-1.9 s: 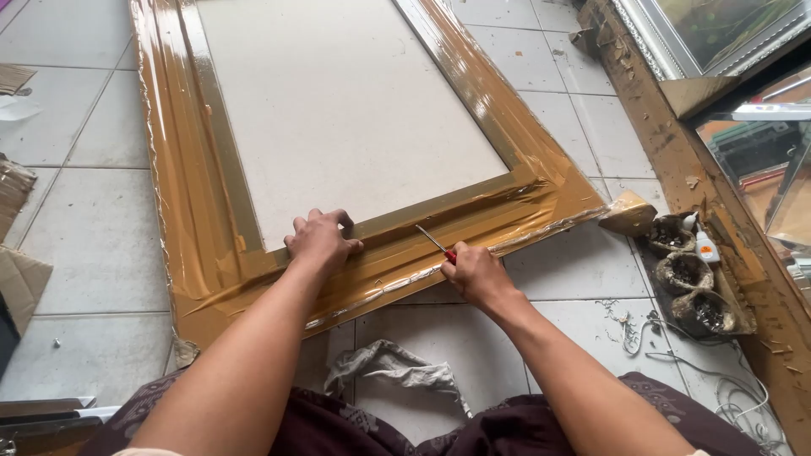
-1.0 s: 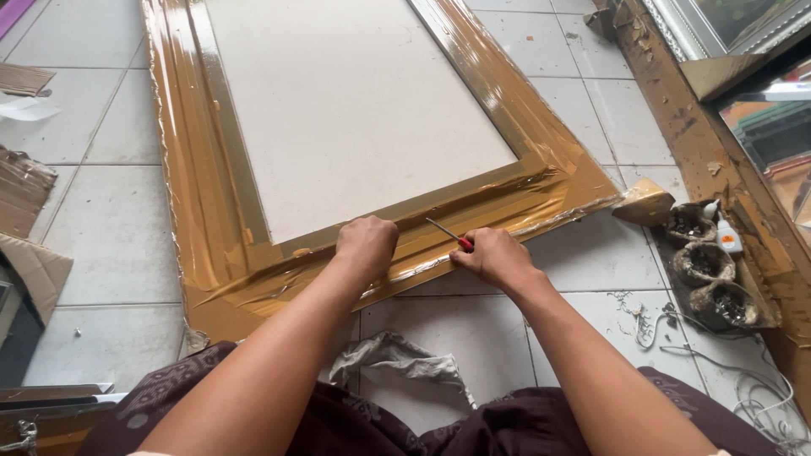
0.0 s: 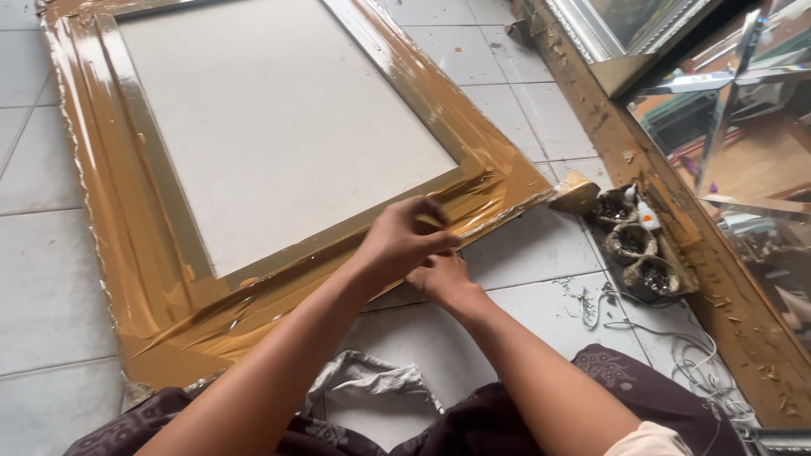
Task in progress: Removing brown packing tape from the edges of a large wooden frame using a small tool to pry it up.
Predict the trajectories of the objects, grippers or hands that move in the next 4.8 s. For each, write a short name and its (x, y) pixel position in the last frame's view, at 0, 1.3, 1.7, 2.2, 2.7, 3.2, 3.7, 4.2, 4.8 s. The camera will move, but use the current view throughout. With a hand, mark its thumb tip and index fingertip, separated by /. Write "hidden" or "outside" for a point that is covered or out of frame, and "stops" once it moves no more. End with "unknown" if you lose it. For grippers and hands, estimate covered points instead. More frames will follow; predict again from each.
red-handled screwdriver: hidden (410, 254) (422, 245) (591, 247) (500, 251) (421, 260) (413, 264) stops
left hand: (454, 238)/(445, 222) (369, 312)/(357, 238) (365, 312)/(356, 238) (371, 308)/(357, 237) (375, 304)/(352, 243) (374, 303)/(351, 249) (334, 257)/(310, 234) (331, 248)/(311, 239) (333, 248)/(313, 238)
right hand: (405, 266)/(413, 266) (403, 268)/(410, 268) (411, 256)/(422, 263) (571, 267)/(591, 271) (495, 257)/(494, 254) (422, 275)/(419, 258) (424, 270)/(421, 270) (428, 265)/(420, 266) (429, 258)/(417, 260)

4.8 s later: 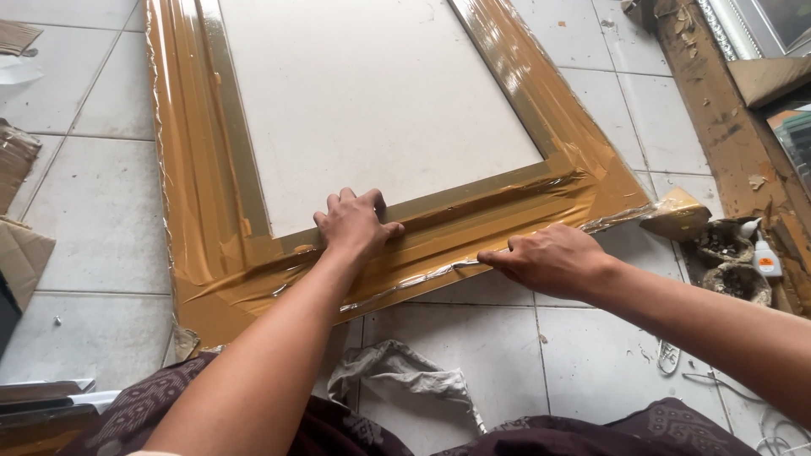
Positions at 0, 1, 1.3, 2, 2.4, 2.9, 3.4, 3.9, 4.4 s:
large taped wooden frame: (374, 109) (366, 104) (366, 103) (371, 103) (372, 103) (368, 105) (353, 105) (362, 103) (364, 104)
red-handled screwdriver: (479, 261) (476, 260) (481, 258) (486, 272) (465, 265) (464, 248) (462, 260) stops
left hand: (397, 225)/(379, 211) (393, 223)/(377, 211) (393, 222)/(376, 209) (394, 224)/(377, 211) (395, 221)/(379, 209) (394, 228)/(381, 209) (404, 287)/(415, 290) (419, 276)/(423, 277) (428, 264)/(433, 262)
right hand: (502, 260)/(486, 258) (489, 267)/(487, 261) (490, 266)/(487, 263) (494, 282)/(489, 284) (464, 266)/(490, 283) (443, 277)/(452, 261) (446, 276)/(450, 272) (449, 277)/(452, 274) (452, 280)/(453, 277)

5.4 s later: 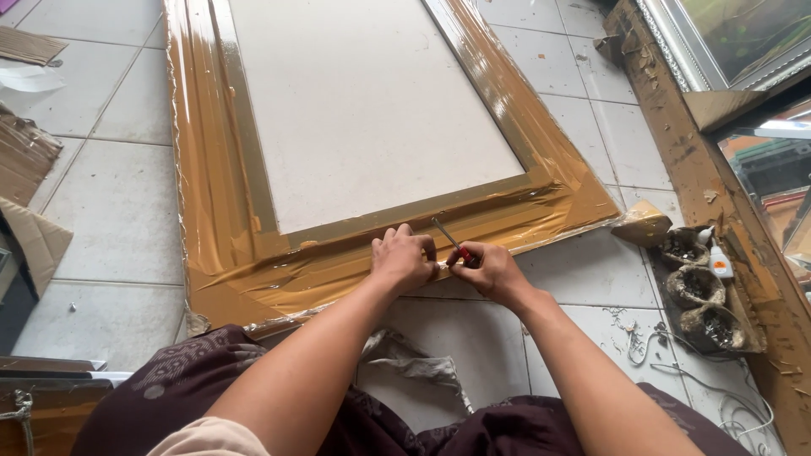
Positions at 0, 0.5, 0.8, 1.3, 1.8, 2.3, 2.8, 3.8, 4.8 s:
large taped wooden frame: (367, 111) (370, 113) (367, 110) (366, 111) (368, 110) (370, 106) (370, 109) (380, 115) (393, 90)
red-handled screwdriver: (461, 252) (457, 249) (466, 253) (454, 250) (465, 255) (463, 255) (647, 293) (502, 272) (497, 248)
left hand: (436, 265)/(429, 262) (432, 266)/(432, 258) (435, 268)/(432, 259) (435, 267)/(429, 258) (436, 267)/(431, 259) (436, 265)/(435, 261) (442, 264)/(439, 258) (312, 239)/(299, 201) (394, 222)/(374, 205)
right hand: (456, 269)/(451, 265) (445, 263)/(444, 258) (453, 272)/(451, 265) (440, 268)/(442, 264) (459, 271)/(463, 267) (455, 267)/(463, 262) (633, 304)/(639, 316) (486, 264)/(491, 267) (475, 249)/(496, 231)

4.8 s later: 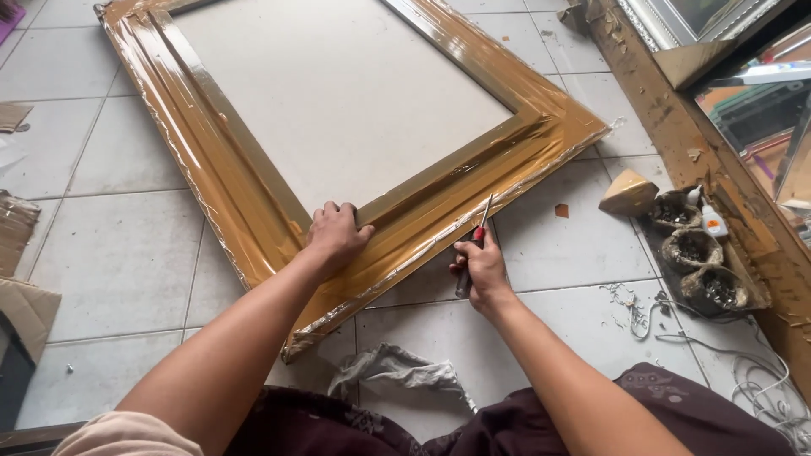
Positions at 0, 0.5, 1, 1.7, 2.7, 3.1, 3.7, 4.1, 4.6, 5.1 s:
large taped wooden frame: (345, 101) (338, 112) (326, 113) (317, 119) (308, 122) (314, 118) (316, 116) (311, 117) (316, 111) (325, 110)
red-handled screwdriver: (478, 238) (495, 252) (468, 251) (478, 239) (482, 242) (487, 245) (466, 273) (466, 214) (450, 227) (452, 224)
left hand: (371, 231)/(351, 217) (395, 250)/(360, 230) (400, 299)/(353, 221) (410, 286)/(357, 221) stops
right hand: (455, 244)/(475, 222) (475, 270)/(480, 251) (472, 259)/(472, 253) (487, 246)/(478, 243) (491, 247)/(485, 250) (491, 240)/(495, 263) (450, 265)/(460, 290) (452, 233)/(455, 226) (454, 243)/(452, 240) (443, 239)/(451, 242)

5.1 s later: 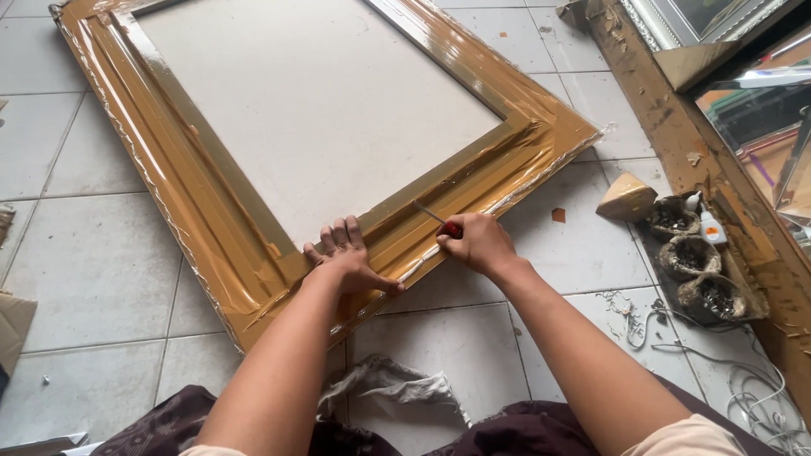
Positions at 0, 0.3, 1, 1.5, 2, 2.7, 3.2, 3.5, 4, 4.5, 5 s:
large taped wooden frame: (321, 108) (318, 107) (317, 109) (304, 111) (313, 103) (313, 109) (311, 111) stops
red-handled screwdriver: (450, 228) (454, 224) (455, 225) (569, 208) (635, 280) (465, 255) (454, 256) (452, 254) (458, 267) (450, 278) (449, 189)
left hand: (405, 288)/(350, 222) (405, 289)/(350, 221) (407, 287)/(352, 222) (407, 287)/(353, 223) (408, 287)/(353, 221) (410, 291)/(354, 224) (411, 289)/(355, 224) (412, 289)/(356, 224) (385, 227)/(353, 225) (411, 272)/(353, 226) (389, 282)/(349, 222)
right hand: (440, 243)/(448, 246) (444, 241)/(449, 243) (445, 237)/(448, 241) (561, 233)/(576, 237) (626, 299)/(625, 296) (474, 263)/(471, 263) (465, 263)/(458, 266) (468, 258)/(452, 257) (462, 274)/(456, 273) (449, 279)/(453, 301) (429, 191)/(440, 207)

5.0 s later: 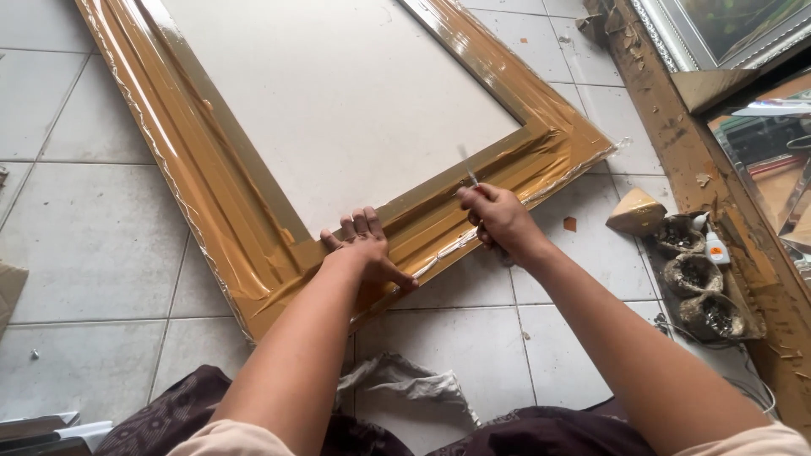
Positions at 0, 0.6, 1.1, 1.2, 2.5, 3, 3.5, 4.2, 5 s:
red-handled screwdriver: (478, 187) (440, 242) (445, 240) (442, 240) (588, 239) (642, 299) (461, 277) (433, 287) (426, 287)
left hand: (403, 276)/(368, 213) (417, 283)/(367, 214) (398, 253)/(369, 210) (398, 252)/(368, 211) (406, 253)/(376, 216) (393, 264)/(359, 212) (354, 302)/(334, 210) (355, 295)/(340, 223) (351, 288)/(339, 221)
right hand: (458, 188)/(466, 205) (447, 258)/(447, 252) (437, 257)/(442, 261) (432, 257)/(437, 260) (584, 265)/(590, 269) (632, 323)/(631, 315) (474, 295)/(454, 274) (445, 299)/(436, 295) (440, 307)/(416, 291)

